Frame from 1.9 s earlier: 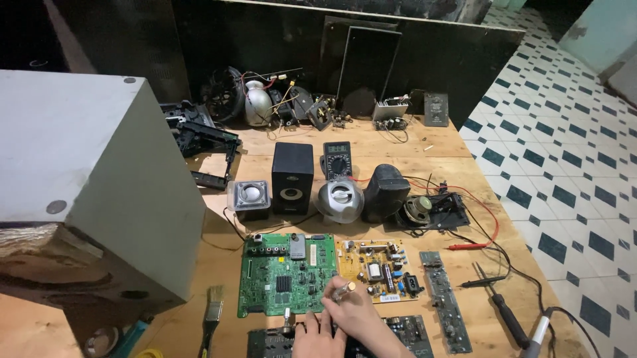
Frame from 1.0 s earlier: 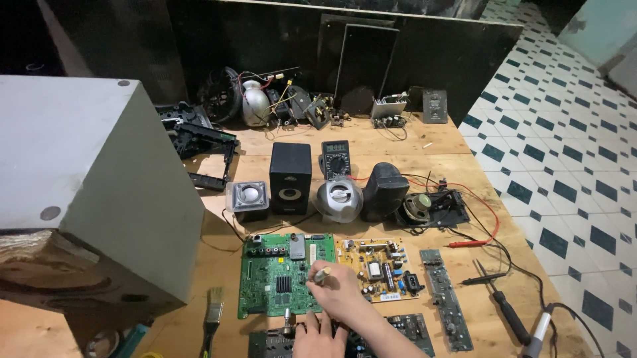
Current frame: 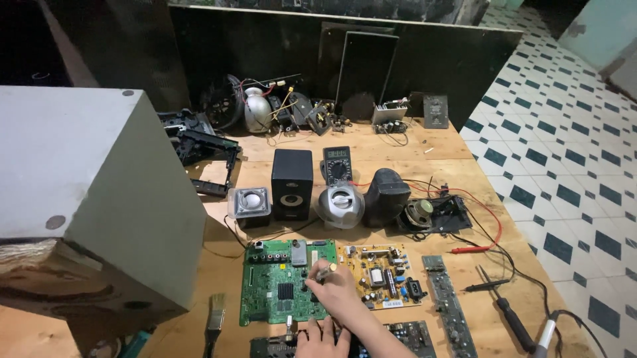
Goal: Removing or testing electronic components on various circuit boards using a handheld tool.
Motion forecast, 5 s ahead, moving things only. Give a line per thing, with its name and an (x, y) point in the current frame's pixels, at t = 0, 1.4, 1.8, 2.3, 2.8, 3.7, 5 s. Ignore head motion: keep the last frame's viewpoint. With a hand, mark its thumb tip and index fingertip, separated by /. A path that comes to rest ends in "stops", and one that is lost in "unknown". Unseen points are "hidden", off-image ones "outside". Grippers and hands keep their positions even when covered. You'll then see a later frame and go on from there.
metal handheld tool with gold cap: (324, 272) (306, 265) (309, 263) (309, 262) (308, 268) (305, 256) (325, 262)
left hand: (351, 346)/(347, 327) (349, 347)/(346, 330) (350, 345)/(345, 332) (350, 344)/(345, 328) (350, 345)/(345, 329) (347, 345)/(348, 325) outside/(347, 327)
right hand: (309, 280)/(312, 282) (300, 277)/(303, 281) (301, 275)/(302, 279) (302, 272)/(307, 277) (302, 275)/(303, 278) (301, 266)/(306, 269) (315, 271)/(318, 276)

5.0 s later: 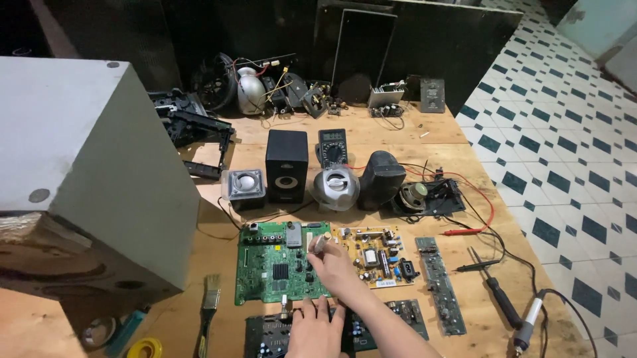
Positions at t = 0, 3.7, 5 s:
metal handheld tool with gold cap: (320, 244) (340, 242) (336, 249)
left hand: (351, 357)/(342, 306) (349, 303)/(351, 292) (365, 331)/(350, 304)
right hand: (310, 252)/(314, 258) (324, 251)/(325, 259) (320, 257)/(322, 257)

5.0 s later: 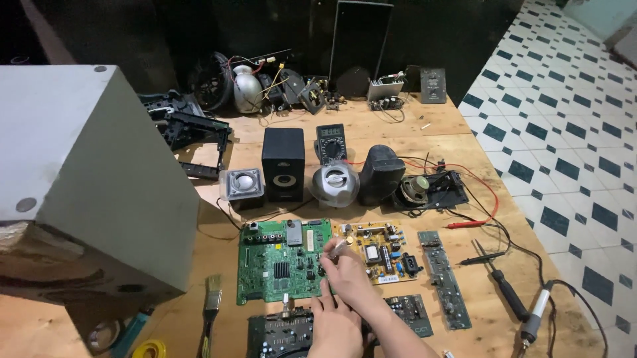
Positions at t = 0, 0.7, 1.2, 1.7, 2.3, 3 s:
metal handheld tool with gold cap: (339, 249) (335, 254) (343, 252) (343, 265) (345, 268) (354, 265)
left hand: (370, 331)/(355, 303) (367, 323)/(357, 301) (359, 318)/(361, 301) (359, 322)/(352, 299) (353, 317)/(344, 298) (354, 312)/(346, 295)
right hand: (323, 257)/(325, 256) (324, 261)/(324, 263) (327, 259)/(328, 262) (330, 270)/(332, 268) (329, 270)/(331, 263) (336, 264)/(339, 265)

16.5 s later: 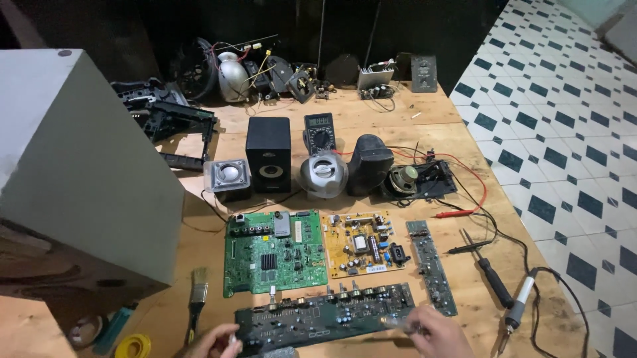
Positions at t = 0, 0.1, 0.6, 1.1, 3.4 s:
metal handheld tool with gold cap: (398, 323) (396, 310) (366, 270) (380, 269) (326, 323)
black cable with white connectors: (320, 336) (318, 324) (311, 285) stops
right hand: (410, 333)/(406, 329) (403, 315)/(401, 314) (389, 277)/(380, 273) (389, 278)/(384, 269) (303, 321)/(304, 327)

